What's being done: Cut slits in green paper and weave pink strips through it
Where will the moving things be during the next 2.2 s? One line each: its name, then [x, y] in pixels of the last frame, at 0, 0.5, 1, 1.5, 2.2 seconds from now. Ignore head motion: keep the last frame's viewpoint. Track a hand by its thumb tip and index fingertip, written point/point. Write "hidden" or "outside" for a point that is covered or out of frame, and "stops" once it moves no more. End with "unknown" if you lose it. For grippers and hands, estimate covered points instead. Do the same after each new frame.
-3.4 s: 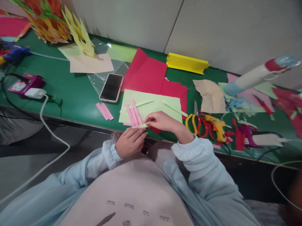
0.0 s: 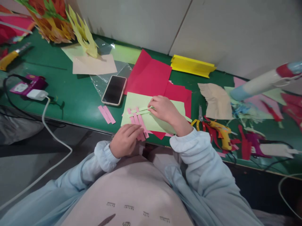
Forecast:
left hand: [135, 136]/[145, 130] [127, 125]/[132, 118] [134, 134]/[146, 126] [135, 134]/[145, 126] [142, 140]/[146, 134]
right hand: [148, 109]/[148, 108] [143, 114]/[139, 111] [145, 114]/[143, 112] [141, 113]/[139, 111] [137, 112]/[136, 111]

